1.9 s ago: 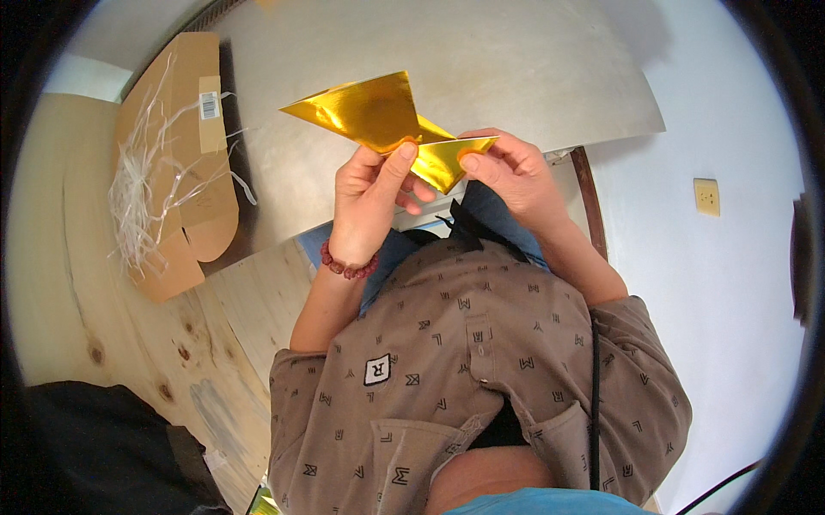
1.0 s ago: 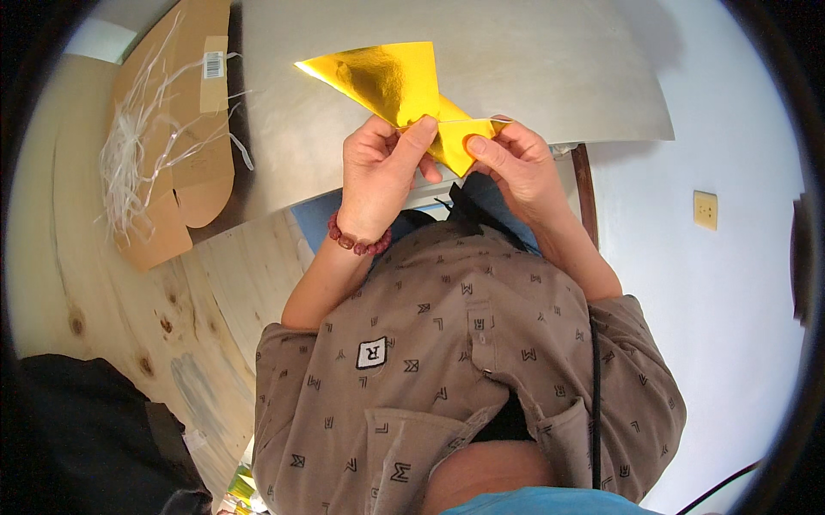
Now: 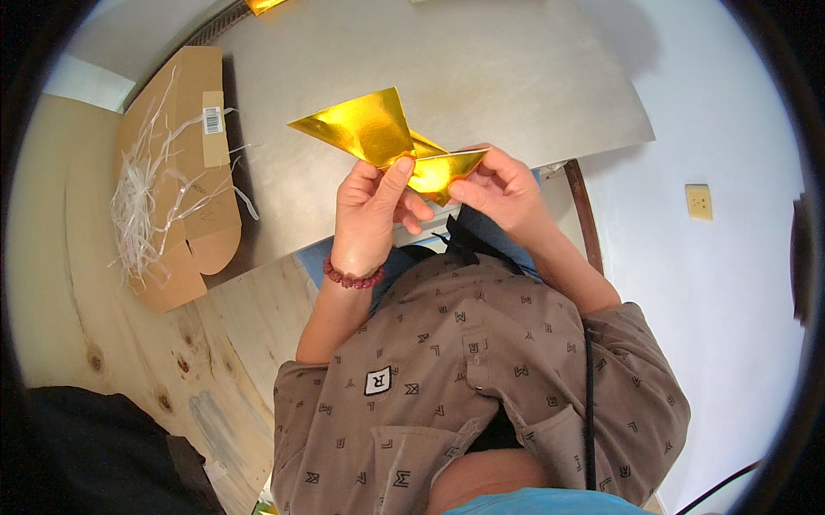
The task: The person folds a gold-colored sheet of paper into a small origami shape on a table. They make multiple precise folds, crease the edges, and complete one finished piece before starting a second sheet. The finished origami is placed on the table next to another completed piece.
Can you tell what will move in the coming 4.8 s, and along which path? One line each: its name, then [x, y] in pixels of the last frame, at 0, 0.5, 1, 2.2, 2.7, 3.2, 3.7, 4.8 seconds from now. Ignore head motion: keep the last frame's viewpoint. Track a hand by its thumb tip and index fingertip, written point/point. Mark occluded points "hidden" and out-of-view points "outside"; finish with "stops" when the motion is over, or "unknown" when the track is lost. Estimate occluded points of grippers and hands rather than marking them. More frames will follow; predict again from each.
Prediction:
gold foil origami paper: [394, 142] [402, 152] [396, 148] [437, 115] [439, 195] [438, 200] [439, 207] [436, 206]
left hand: [403, 159]/[412, 160] [403, 167]/[413, 163] [404, 169]/[410, 170] [446, 198]/[431, 165] [427, 217]/[427, 200] [412, 200]/[396, 213] [426, 196]/[421, 195] [420, 190]/[408, 197]
right hand: [454, 187]/[446, 164] [464, 183]/[460, 179] [475, 169]/[475, 167] [437, 175]/[447, 169] [466, 184]/[449, 168] [454, 191]/[442, 174] [446, 193]/[443, 179] [458, 189]/[461, 184]

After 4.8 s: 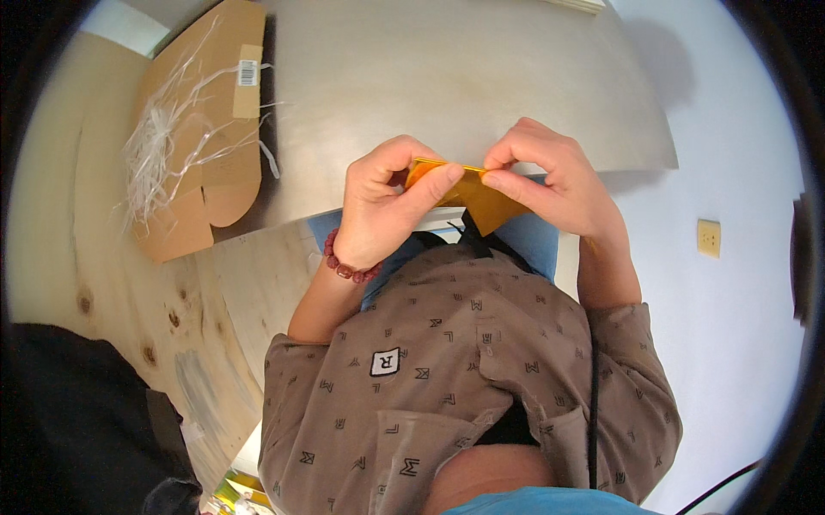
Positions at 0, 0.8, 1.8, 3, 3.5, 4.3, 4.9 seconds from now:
gold foil origami paper: [467, 191] [463, 191] [464, 155] [418, 44] [406, 32] [416, 25] [408, 16]
left hand: [454, 172]/[441, 177] [441, 163]/[429, 175] [440, 155]/[442, 145] [408, 44]/[415, 52] [406, 40]/[411, 43] [406, 63]/[408, 45] [415, 60]/[407, 59]
right hand: [491, 178]/[494, 173] [491, 179]/[500, 176] [492, 157]/[493, 151] [435, 49]/[431, 50] [453, 49]/[429, 23] [448, 51]/[432, 38] [443, 45]/[436, 46]

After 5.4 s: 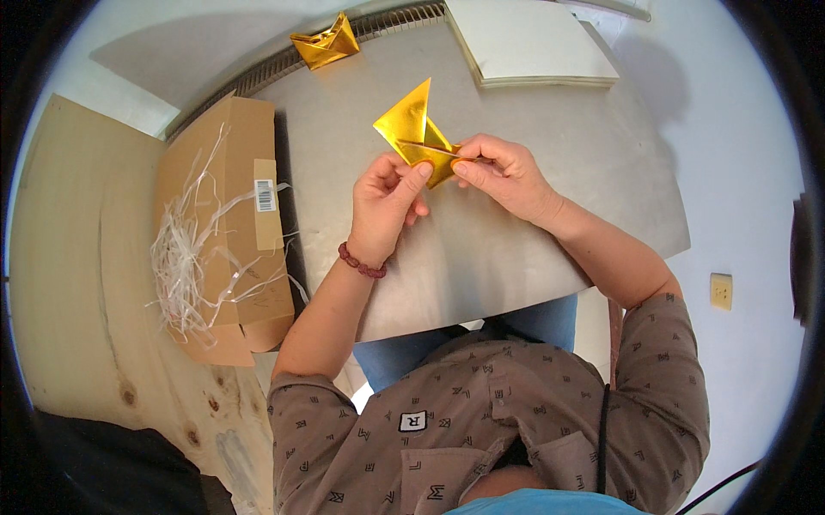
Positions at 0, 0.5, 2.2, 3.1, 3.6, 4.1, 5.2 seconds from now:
left hand: [424, 168]/[416, 175] [427, 166]/[431, 162] [427, 164]/[433, 159] [417, 161]/[430, 156] [416, 162]/[428, 158] [416, 161]/[426, 158] [415, 158]/[420, 160]
right hand: [454, 170]/[451, 165] [454, 158]/[446, 150] [451, 158]/[448, 154] [452, 158]/[450, 155] [453, 154]/[450, 157] [457, 147]/[451, 153] [462, 143]/[456, 149]

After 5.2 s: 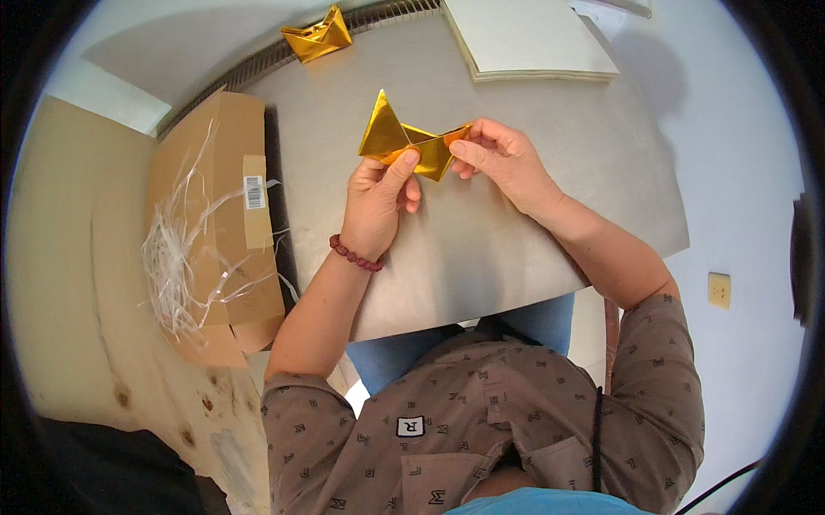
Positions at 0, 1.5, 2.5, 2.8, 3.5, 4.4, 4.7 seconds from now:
gold foil origami paper: [409, 143] [409, 139] [410, 137] [412, 140] [428, 146] stops
left hand: [408, 153]/[413, 155] [406, 144]/[406, 155] [410, 146]/[418, 152] [413, 151]/[422, 153] [435, 158]/[437, 159] [414, 145]/[429, 149] [409, 141]/[422, 150]
right hand: [457, 138]/[450, 144] [450, 152]/[442, 150] [447, 156]/[447, 153] [463, 135]/[460, 137] [450, 162]/[453, 150] [454, 160]/[459, 141] [455, 155]/[460, 139]

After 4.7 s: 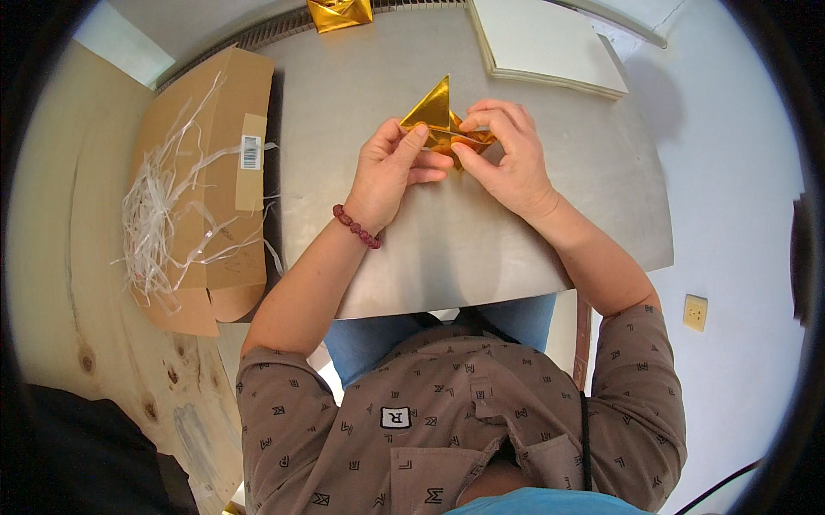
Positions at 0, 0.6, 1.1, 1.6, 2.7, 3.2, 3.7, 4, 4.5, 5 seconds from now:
gold foil origami paper: [442, 127] [448, 131] [451, 136] [453, 140] [454, 119] [448, 118] [431, 116] [423, 119] stops
left hand: [419, 122]/[429, 134] [412, 121]/[431, 131] [414, 123]/[431, 130] [416, 124]/[437, 134] [467, 171]/[457, 158] [453, 152]/[441, 158] [441, 147]/[438, 138] [442, 149]/[441, 135] [449, 154]/[444, 146] [447, 154]/[441, 143]
right hand: [462, 143]/[470, 127] [469, 142]/[486, 147] [462, 148]/[465, 135] [460, 149]/[461, 147] [462, 138]/[465, 143] [458, 142]/[461, 141] [454, 142]/[453, 139] [452, 141]/[452, 142] [448, 138]/[454, 147] [450, 132]/[456, 148]

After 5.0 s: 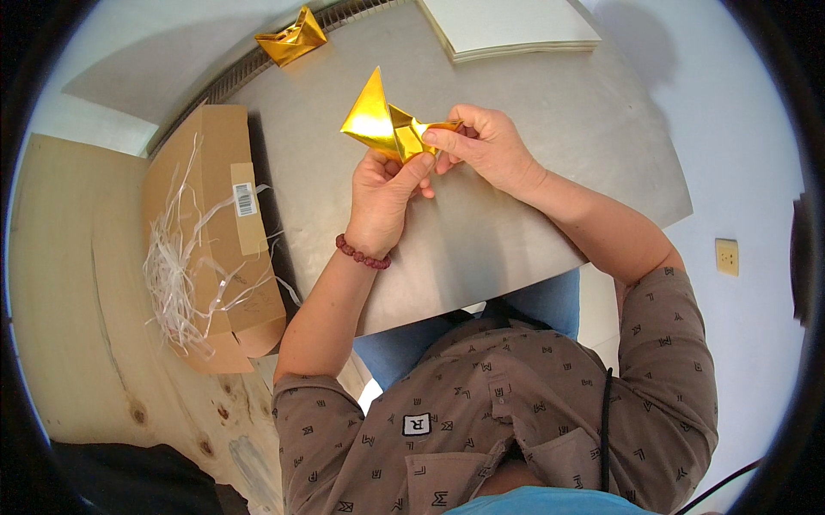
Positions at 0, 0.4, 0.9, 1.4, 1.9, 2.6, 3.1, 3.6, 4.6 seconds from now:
gold foil origami paper: [392, 126] [392, 127] [386, 126] [389, 125] [445, 159] [418, 129] [405, 135] [396, 133] [397, 135]
left hand: [427, 156]/[419, 145] [428, 158]/[420, 146] [418, 152]/[413, 144] [422, 154]/[419, 145] [405, 202]/[466, 178] [378, 134]/[403, 146] [420, 147]/[424, 135] [437, 157]/[438, 141] [440, 159]/[440, 153]
right hand: [423, 132]/[437, 146] [425, 134]/[447, 148] [447, 107]/[453, 120] [443, 116]/[450, 128] [471, 140]/[434, 122] [452, 121]/[445, 127] [440, 136]/[447, 141] stops

